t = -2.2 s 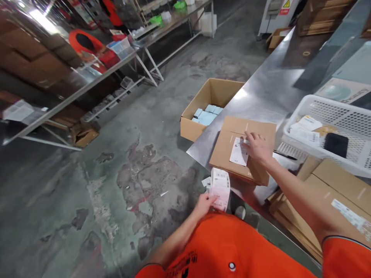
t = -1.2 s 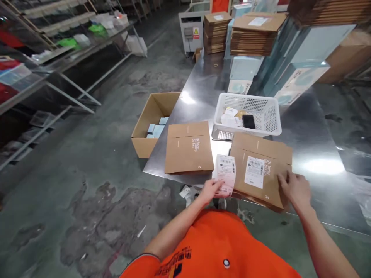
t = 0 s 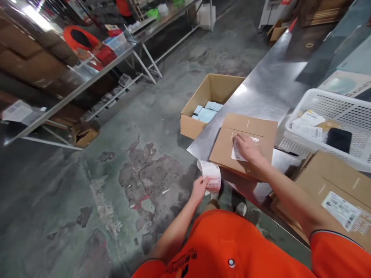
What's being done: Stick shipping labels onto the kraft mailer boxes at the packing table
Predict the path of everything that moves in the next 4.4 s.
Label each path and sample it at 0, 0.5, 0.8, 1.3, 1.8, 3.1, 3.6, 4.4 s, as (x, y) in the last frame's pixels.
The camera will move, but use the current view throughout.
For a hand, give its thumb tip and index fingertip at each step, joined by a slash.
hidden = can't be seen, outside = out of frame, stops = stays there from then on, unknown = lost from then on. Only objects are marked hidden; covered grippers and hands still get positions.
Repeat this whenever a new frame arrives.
strip of shipping labels: (211, 175) (218, 163) (274, 194) (284, 214) (239, 182) (206, 167) (260, 205) (218, 200)
flat kraft mailer box: (245, 145) (247, 147) (326, 190) (353, 217) (353, 217) (353, 217) hidden hidden
flat kraft mailer box: hidden hidden (246, 149) (246, 149) (246, 149) (231, 155) (354, 212) (342, 231)
white shipping label: (239, 149) (244, 151) (319, 191) (348, 216) (348, 216) (348, 216) hidden hidden
white shipping label: hidden hidden hidden hidden (245, 159) (226, 160) (342, 213) (347, 237)
left hand: (211, 178)/(212, 182) (218, 170)/(219, 170) (272, 205)/(268, 205) (281, 221)/(275, 207) (238, 182)/(233, 183) (198, 170)/(202, 171) (252, 212)/(252, 206) (217, 190)/(210, 193)
right hand: (236, 143)/(236, 136) (270, 150)/(272, 150) outside (304, 196)/(291, 191) (245, 151)/(246, 151) (244, 163)/(252, 161) outside (220, 195)/(220, 193)

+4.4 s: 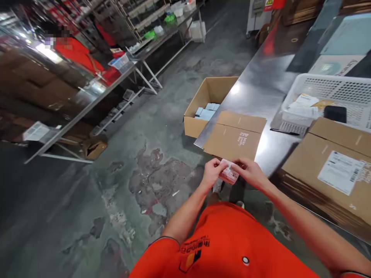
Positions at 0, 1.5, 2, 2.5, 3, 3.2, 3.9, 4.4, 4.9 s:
strip of shipping labels: (229, 172) (236, 167) (229, 169) (217, 169) (209, 149) (213, 158) (247, 178) (225, 161) (202, 151)
flat kraft mailer box: (235, 137) (350, 168) (342, 165) (342, 165) (342, 165) (342, 165) hidden hidden hidden
flat kraft mailer box: hidden (234, 136) (234, 136) (234, 136) (234, 136) (238, 140) (353, 168) stops
white shipping label: hidden hidden hidden (231, 139) (230, 139) (236, 143) (352, 169) stops
left hand: (227, 162)/(221, 168) (233, 170)/(233, 175) (227, 167)/(225, 157) (214, 171)/(212, 174) (206, 150)/(209, 151) (209, 159)/(211, 162) (241, 182)/(238, 185) (223, 157)/(218, 163) (201, 157)/(203, 160)
right hand: (231, 167)/(230, 168) outside (232, 156)/(232, 160) (234, 135)/(237, 132) (220, 153)/(220, 146) (256, 147)/(258, 148) (273, 164)/(275, 153) (229, 147)/(230, 151) (226, 137)/(227, 131)

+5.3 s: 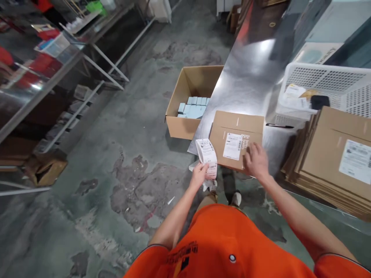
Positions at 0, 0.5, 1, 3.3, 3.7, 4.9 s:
strip of shipping labels: (207, 158) (248, 183) (257, 199) hidden (253, 196) (214, 158)
flat kraft mailer box: (236, 139) (353, 150) (358, 156) stops
flat kraft mailer box: hidden (245, 147) (245, 147) (245, 147) (245, 147) (236, 143)
white shipping label: (233, 146) (342, 154) outside stops
left hand: (209, 165)/(210, 166) (250, 192)/(247, 191) (253, 206)/(248, 191) unknown
right hand: (243, 155)/(244, 148) outside (258, 175)/(254, 174) unknown

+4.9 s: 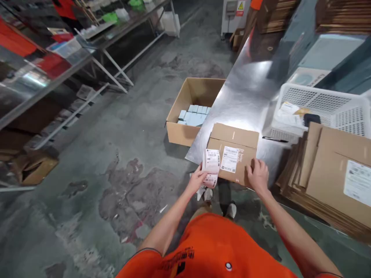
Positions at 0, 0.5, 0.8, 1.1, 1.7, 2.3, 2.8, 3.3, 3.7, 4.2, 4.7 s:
strip of shipping labels: (210, 167) (245, 192) (261, 205) (235, 197) (210, 191) (209, 176) (246, 200) (231, 189) (216, 188) (205, 166) (221, 182)
flat kraft mailer box: (232, 154) (283, 163) (337, 173) (337, 173) (337, 173) (337, 173) hidden hidden hidden hidden hidden
flat kraft mailer box: hidden (231, 153) (231, 153) (231, 153) (231, 153) (231, 159) (355, 180) (322, 165) stops
flat kraft mailer box: hidden hidden hidden hidden hidden hidden (231, 154) (231, 154) (231, 154) (231, 154) (268, 162)
white shipping label: (230, 159) (291, 171) (362, 185) (362, 185) (362, 185) (362, 185) hidden hidden hidden hidden hidden
white shipping label: hidden hidden hidden hidden (226, 159) (230, 165) (370, 191) (365, 186) stops
white shipping label: hidden hidden hidden hidden hidden hidden hidden hidden (227, 158) (225, 160) (260, 169)
left hand: (208, 174)/(210, 172) (243, 201)/(241, 198) (255, 215)/(254, 213) (235, 191)/(230, 183) (209, 193)/(208, 196) (209, 182)/(209, 184) (248, 207)/(243, 208) (234, 183)/(230, 182) (215, 194)/(212, 191) (202, 170)/(205, 168) (221, 192)/(221, 193)

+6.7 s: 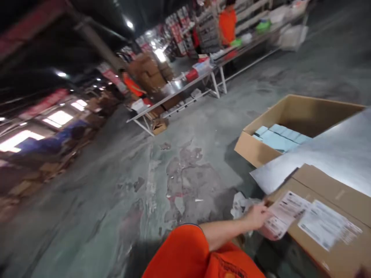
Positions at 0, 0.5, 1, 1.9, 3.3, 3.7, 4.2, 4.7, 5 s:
strip of shipping labels: (284, 215) (334, 247) outside (283, 246) outside outside (311, 277) (277, 260) (264, 220)
left hand: (272, 216)/(274, 220) (310, 266)/(305, 261) outside (276, 254)/(271, 248) outside outside (316, 272)/(308, 266) (269, 259)/(265, 256) (265, 227)/(266, 230)

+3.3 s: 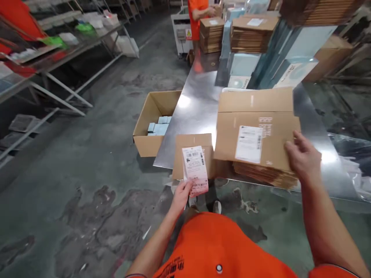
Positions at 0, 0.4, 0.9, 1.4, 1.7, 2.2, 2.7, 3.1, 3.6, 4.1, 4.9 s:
strip of shipping labels: (195, 170) (216, 185) (193, 181) (189, 191) (172, 179) (177, 176) (199, 188) (205, 241) (164, 186) (180, 192) (171, 173)
flat kraft mailer box: (256, 130) (264, 139) (264, 139) (264, 139) (264, 139) (264, 139) hidden hidden hidden hidden hidden
flat kraft mailer box: (193, 151) (193, 151) (193, 151) (193, 151) (193, 151) (198, 157) (270, 132) (243, 144) stops
white shipping label: (249, 144) (268, 147) (268, 147) (268, 147) (268, 147) (268, 147) hidden hidden hidden hidden hidden
white shipping label: hidden hidden hidden (192, 158) (189, 159) (196, 161) (266, 136) (276, 142) stops
left hand: (192, 183)/(194, 186) (213, 200)/(216, 201) (192, 176)/(192, 178) (186, 196)/(186, 197) (173, 183)/(176, 184) (179, 176)/(180, 176) (200, 193)/(207, 189) (197, 268)/(209, 264) (155, 187)/(155, 187) (179, 185)/(177, 185) (169, 178)/(172, 177)
right hand: (285, 143)/(292, 133) (236, 168)/(230, 151) (192, 177)/(196, 179) (193, 151)/(194, 145) (184, 161)/(185, 153) (206, 156)/(212, 149) (294, 129)/(297, 119) (228, 193)/(209, 175) (173, 200)/(169, 195) (178, 184)/(182, 187) (182, 160)/(187, 151)

